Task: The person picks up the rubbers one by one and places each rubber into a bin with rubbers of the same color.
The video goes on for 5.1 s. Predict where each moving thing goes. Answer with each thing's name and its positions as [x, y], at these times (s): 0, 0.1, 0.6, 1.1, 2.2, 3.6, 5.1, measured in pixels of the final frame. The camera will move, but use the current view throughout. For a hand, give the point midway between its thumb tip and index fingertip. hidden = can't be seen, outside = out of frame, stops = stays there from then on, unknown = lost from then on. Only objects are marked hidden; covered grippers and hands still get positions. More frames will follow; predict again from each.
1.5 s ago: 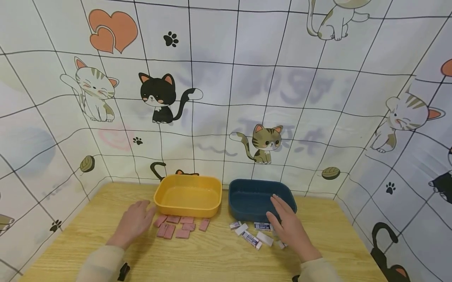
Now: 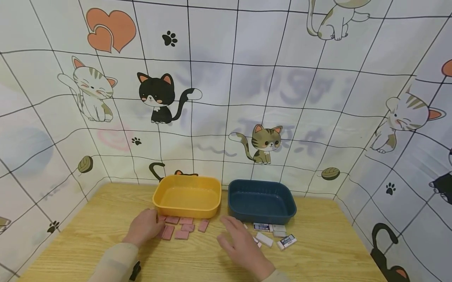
pink rubber: [162, 219] [162, 219] hidden hidden [158, 207] [176, 199] hidden
left hand: [161, 224] [162, 223] [165, 219] [164, 219] [155, 210] [177, 201] [187, 204]
right hand: [221, 227] [219, 229] [210, 233] [210, 233] [210, 229] [209, 230] [230, 227]

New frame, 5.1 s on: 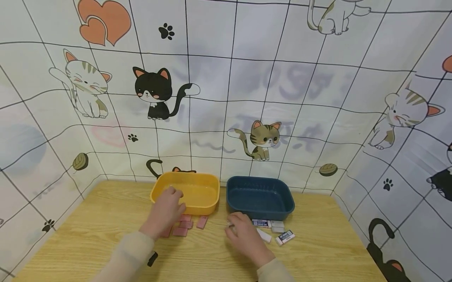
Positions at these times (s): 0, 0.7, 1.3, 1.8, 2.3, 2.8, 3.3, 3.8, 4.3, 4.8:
white rubber: [239, 226] [239, 226] [236, 228] [237, 227] [236, 226] [239, 216] [240, 205] [240, 202] stops
left hand: [185, 201] [206, 216] [217, 226] [224, 227] [225, 225] [225, 225] [227, 226] [228, 227] [226, 227] [221, 227]
right hand: [229, 223] [240, 230] [242, 230] [241, 229] [241, 228] [242, 217] [243, 206] [243, 202] stops

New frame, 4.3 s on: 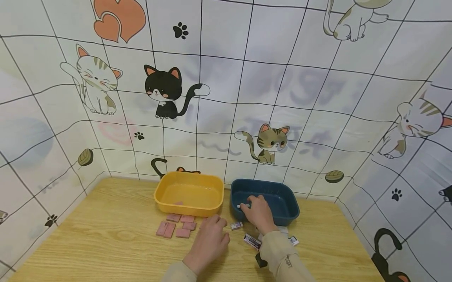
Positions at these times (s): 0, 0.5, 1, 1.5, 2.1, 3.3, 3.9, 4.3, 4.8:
pink rubber: [183, 233] [183, 233] [183, 233] hidden hidden hidden hidden [194, 213] [195, 201]
left hand: [230, 231] [225, 230] [217, 229] [204, 230] [195, 232] [191, 236] [193, 227] [196, 220] [198, 203]
right hand: [247, 203] [248, 204] [246, 209] [240, 215] [235, 220] [223, 232] [218, 234] [216, 231] [215, 230]

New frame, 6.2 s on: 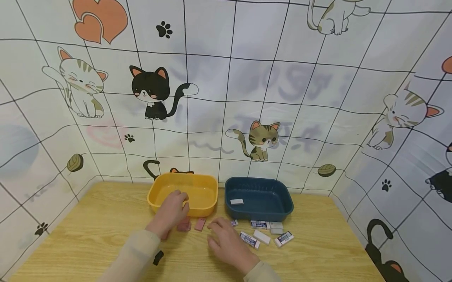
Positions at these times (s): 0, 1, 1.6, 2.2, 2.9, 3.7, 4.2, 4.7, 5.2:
white rubber with blue sleeve: [249, 240] [249, 240] [249, 240] [249, 240] [243, 238] [246, 222] [249, 212] [250, 204] [248, 203]
left hand: [190, 203] [192, 217] [204, 226] [212, 233] [217, 236] [225, 235] [234, 233] [241, 235] [241, 236]
right hand: [211, 233] [221, 231] [236, 231] [244, 237] [245, 240] [247, 222] [252, 212] [254, 205] [252, 203]

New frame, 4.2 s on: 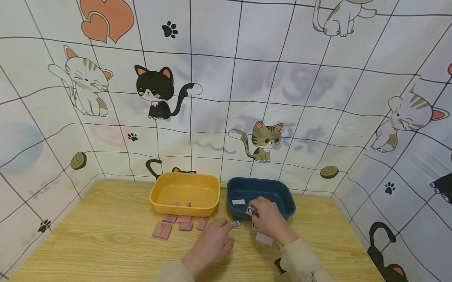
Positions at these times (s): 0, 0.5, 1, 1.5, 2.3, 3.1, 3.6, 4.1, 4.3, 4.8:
white rubber with blue sleeve: [252, 212] [253, 204] [250, 203] [254, 210] stops
left hand: [236, 233] [243, 235] [243, 237] [241, 239] [229, 235] [213, 233] [209, 230] stops
right hand: [254, 212] [256, 206] [254, 204] [253, 203] [244, 212] [238, 225] [234, 229] stops

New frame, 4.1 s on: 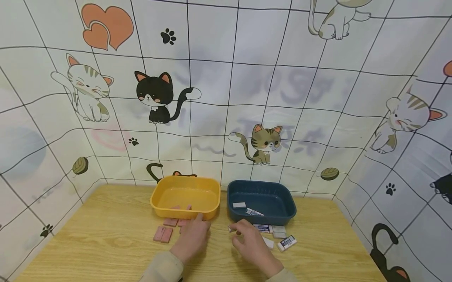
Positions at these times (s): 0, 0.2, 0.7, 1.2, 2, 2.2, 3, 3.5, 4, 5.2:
left hand: [209, 233] [209, 233] [211, 233] [210, 223] [201, 211] [198, 209] [203, 207] [206, 210] [211, 218] [222, 231]
right hand: [234, 233] [234, 233] [234, 233] [234, 233] [235, 234] [235, 234] [236, 233] [239, 233] [241, 233] [263, 242]

